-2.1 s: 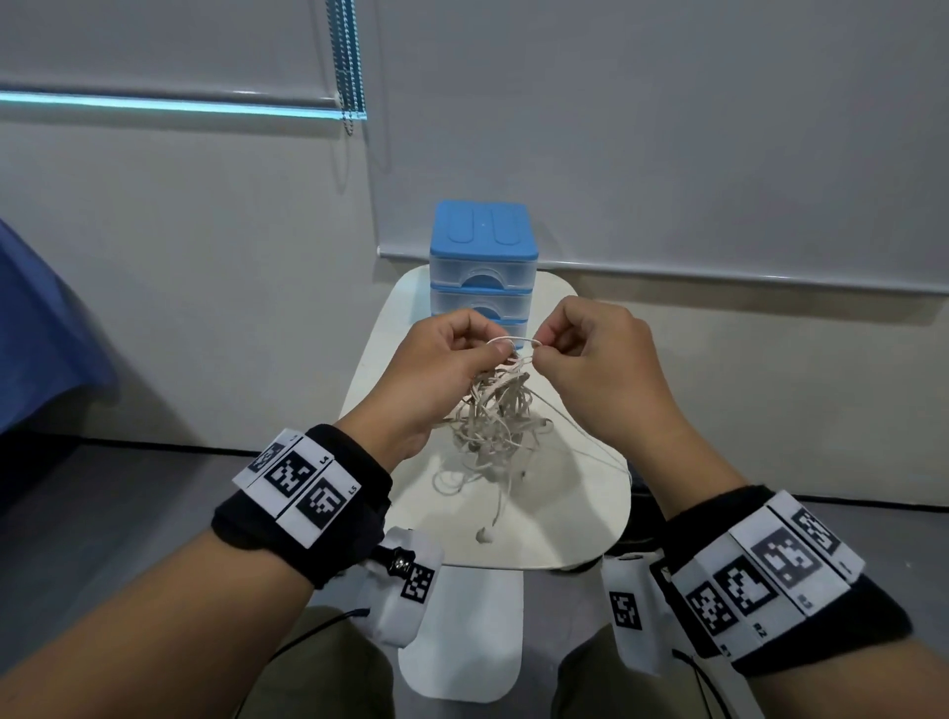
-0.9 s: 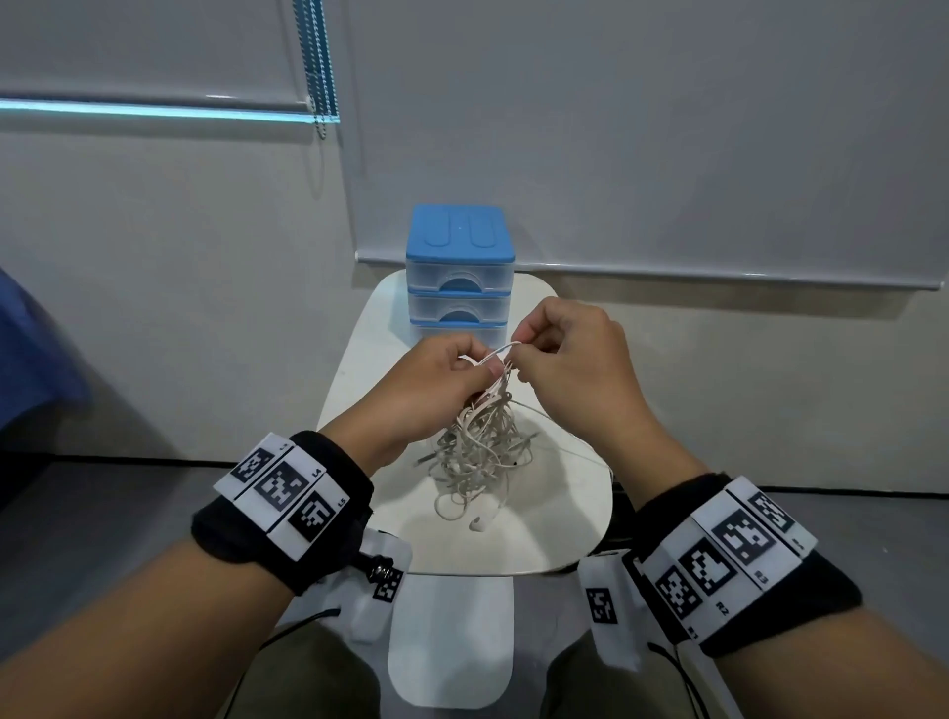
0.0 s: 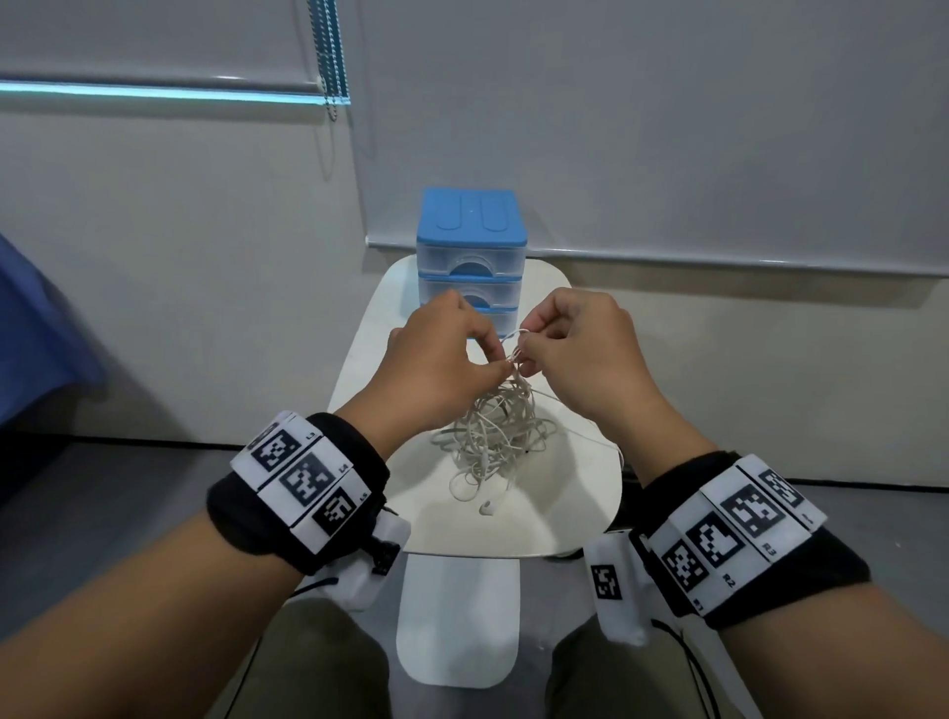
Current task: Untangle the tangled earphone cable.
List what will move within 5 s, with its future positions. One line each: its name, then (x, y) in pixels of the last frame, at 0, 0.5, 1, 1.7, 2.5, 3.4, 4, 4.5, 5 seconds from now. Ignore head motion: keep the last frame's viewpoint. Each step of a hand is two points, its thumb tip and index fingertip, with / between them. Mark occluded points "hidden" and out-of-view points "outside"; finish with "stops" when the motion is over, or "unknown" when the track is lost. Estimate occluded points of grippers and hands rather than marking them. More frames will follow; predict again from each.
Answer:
tangled white earphones: (494, 428) (502, 425) (505, 426) (536, 441) (524, 441) (458, 429) (443, 438) (439, 431) (432, 434)
left hand: (521, 366)/(506, 367) (518, 352)/(496, 343) (505, 341)/(509, 362) (534, 351)/(533, 335) (493, 273)/(505, 286) (450, 362)/(450, 375) (442, 367)/(430, 393) (459, 378)/(442, 380) (478, 365)/(455, 365)
right hand: (537, 345)/(530, 341) (531, 334)/(529, 330) (508, 324)/(515, 300) (506, 259)/(545, 315) (519, 331)/(514, 348) (485, 349)/(511, 373) (565, 107)/(544, 164) (577, 335)/(608, 342) (501, 340)/(484, 336)

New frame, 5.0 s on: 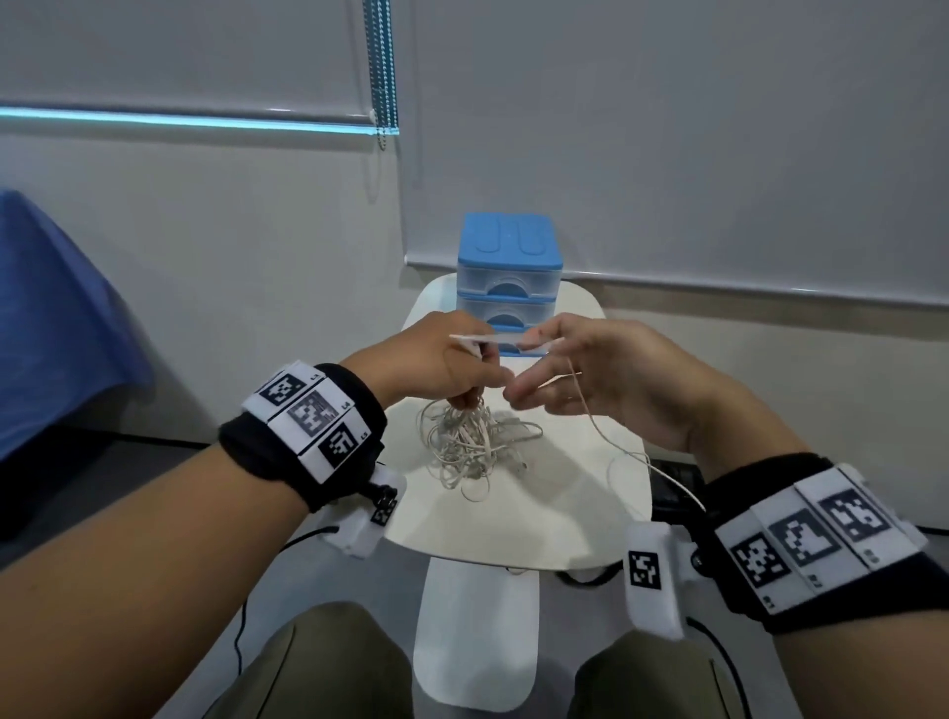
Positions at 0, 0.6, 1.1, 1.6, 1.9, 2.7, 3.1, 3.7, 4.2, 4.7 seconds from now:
tangled white earphones: (467, 440) (468, 440) (478, 443) (496, 459) (496, 459) (507, 457) (504, 458) (501, 456) (501, 454) (498, 447)
left hand: (512, 378)/(489, 377) (467, 406)/(497, 394) (481, 398)/(479, 403) (520, 411)/(518, 421) (515, 407)/(516, 411) (503, 452)/(505, 447) (520, 419)/(519, 419) (522, 413)/(532, 369) (525, 412)/(544, 349) (519, 379)/(525, 333)
right hand: (537, 354)/(521, 350) (566, 275)/(524, 297) (588, 406)/(565, 381) (545, 415)/(540, 347) (533, 401)/(529, 406) (548, 418)/(549, 431) (530, 416)/(537, 430) (525, 398)/(520, 410) (521, 391)/(515, 378) (542, 391)/(549, 400)

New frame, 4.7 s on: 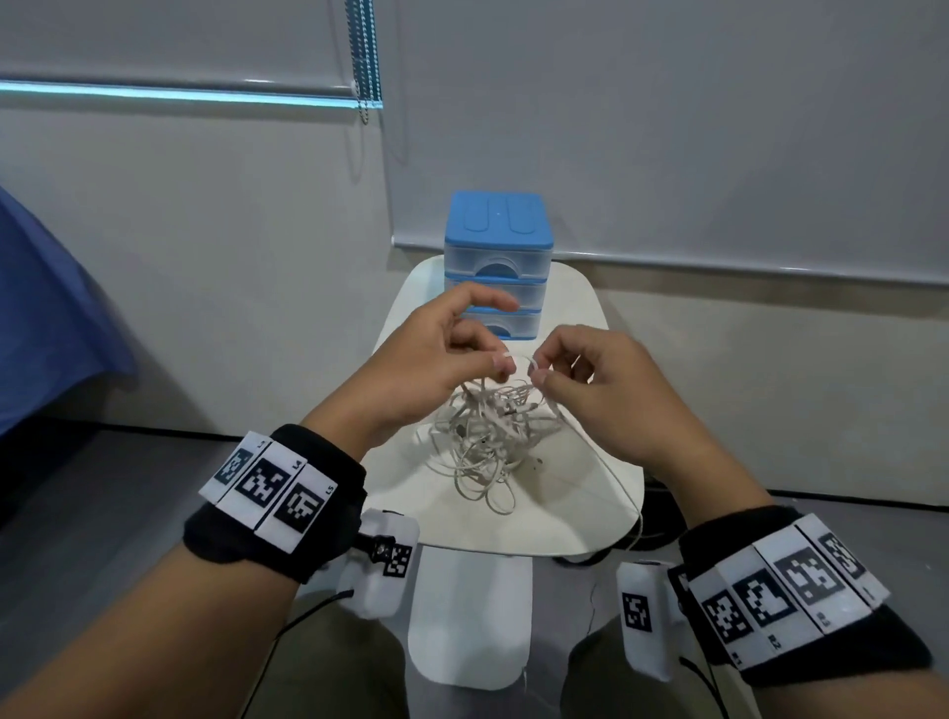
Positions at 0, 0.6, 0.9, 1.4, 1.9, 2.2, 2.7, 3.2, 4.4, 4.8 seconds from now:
tangled white earphones: (486, 433) (488, 435) (491, 448) (476, 445) (462, 459) (481, 454) (475, 451) (480, 448) (473, 454) (470, 457)
left hand: (508, 363)/(513, 315) (505, 305)/(514, 296) (536, 377)/(543, 356) (493, 264)/(506, 243) (495, 269)/(499, 277) (522, 366)/(516, 391) (521, 371)/(524, 380) (504, 392)/(508, 395) (518, 298)/(528, 302) (471, 312)/(471, 379)
right hand: (532, 375)/(538, 384) (517, 370)/(520, 388) (515, 292)/(502, 300) (520, 350)/(512, 375) (464, 422)/(485, 448) (584, 175)/(561, 193) (528, 347)/(543, 375) (779, 100)/(757, 148) (525, 370)/(516, 347) (529, 453)/(542, 463)

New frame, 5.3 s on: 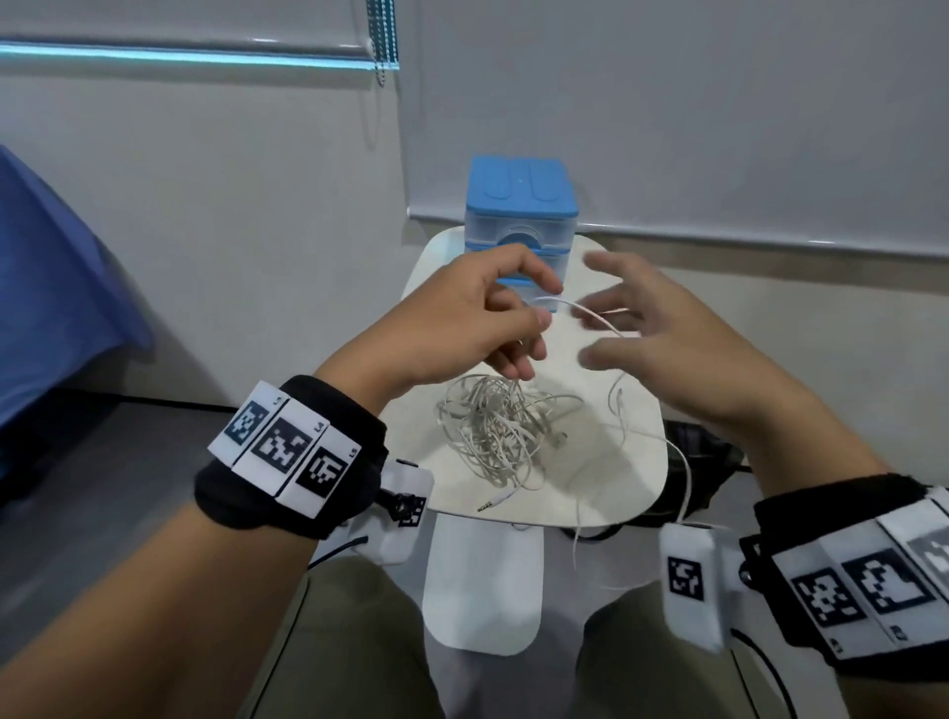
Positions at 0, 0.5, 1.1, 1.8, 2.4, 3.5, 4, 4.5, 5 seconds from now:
tangled white earphones: (495, 427) (498, 425) (511, 428) (522, 428) (520, 435) (526, 435) (520, 428) (526, 437) (518, 420)
left hand: (540, 314)/(546, 300) (458, 387)/(519, 330) (495, 417)/(511, 403) (528, 383)/(499, 364) (536, 401)/(534, 387) (546, 390)/(546, 394) (525, 350)/(524, 358) (572, 375)/(563, 367) (547, 276)/(558, 283)
right hand: (578, 357)/(576, 266) (581, 294)/(570, 339) (598, 310)/(621, 316) (572, 388)/(575, 402) (548, 395)/(542, 396) (578, 364)/(559, 327) (566, 400)/(569, 401) (570, 313)/(569, 326) (543, 352)/(547, 361)

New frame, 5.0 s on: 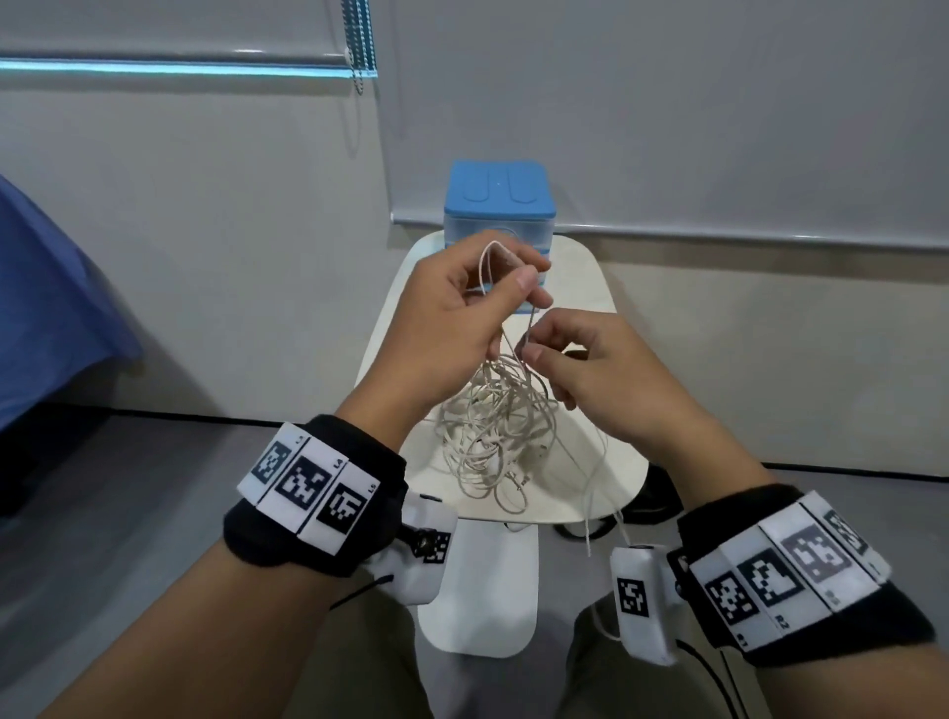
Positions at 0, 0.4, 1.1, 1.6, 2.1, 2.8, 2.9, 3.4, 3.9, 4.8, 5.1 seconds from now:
tangled white earphones: (497, 420) (510, 413) (522, 407) (521, 410) (515, 416) (519, 421) (517, 420) (509, 418) (514, 423) (509, 423) (505, 424)
left hand: (520, 277)/(531, 283) (544, 337)/(543, 338) (537, 316)/(532, 324) (530, 321)/(526, 336) (529, 339)/(521, 354) (524, 355)/(515, 366) (524, 362)/(515, 374) (488, 332)/(479, 356) (530, 351)/(517, 365) (520, 357)/(513, 365) (495, 347)/(519, 350)
right hand: (521, 352)/(525, 361) (592, 207)/(584, 212) (540, 313)/(560, 338) (588, 207)/(577, 201) (639, 148)/(626, 170) (642, 159)/(623, 183) (687, 120)/(662, 158) (710, 350)/(708, 385) (521, 337)/(518, 325) (600, 323)/(613, 343) (600, 320)/(595, 337)

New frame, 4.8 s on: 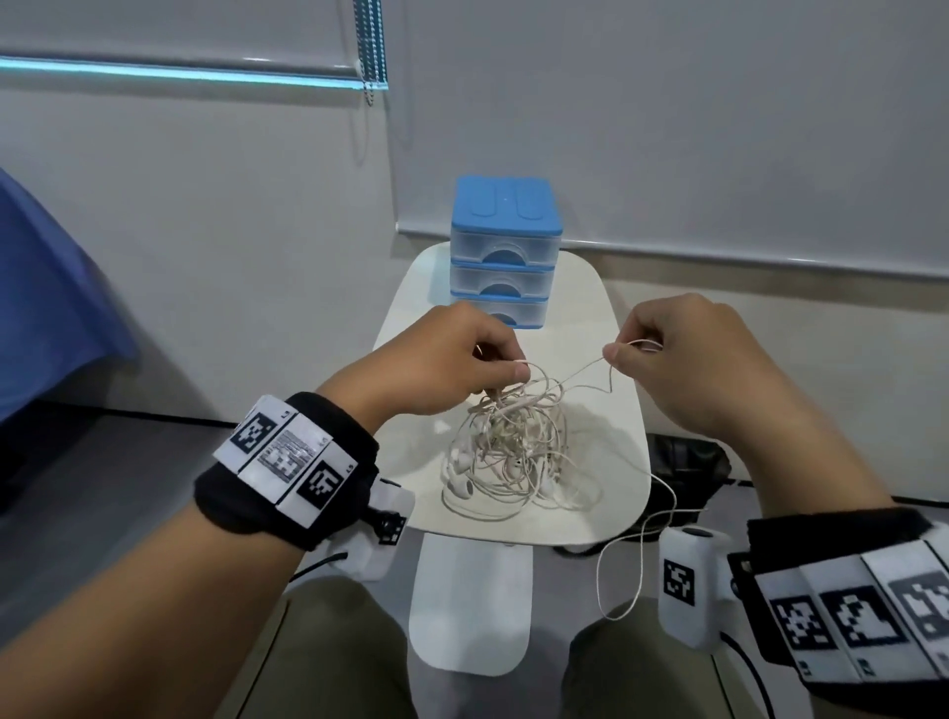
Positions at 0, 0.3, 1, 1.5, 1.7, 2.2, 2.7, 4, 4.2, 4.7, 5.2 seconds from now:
tangled white earphones: (512, 440) (508, 441) (514, 444) (512, 448) (514, 439) (506, 395) (529, 443) (514, 440) (513, 438) (493, 461) (501, 439)
left hand: (525, 373)/(518, 382) (499, 362)/(523, 366) (504, 391)/(506, 390) (498, 391)/(504, 389) (500, 384)/(508, 387) (502, 362)/(499, 360) (512, 419)/(522, 414) (491, 412)/(487, 419) (488, 431)/(489, 424) (470, 413)/(482, 418) (485, 400)/(483, 413)
right hand: (607, 342)/(619, 363) (607, 339)/(601, 356) (618, 285)/(626, 288) (537, 392)/(546, 406) (540, 335)/(542, 347) (597, 324)/(592, 344) (564, 446)/(573, 476) (594, 425)/(583, 440) (576, 403)/(578, 404) (485, 426)/(487, 424) (512, 389)/(515, 397)

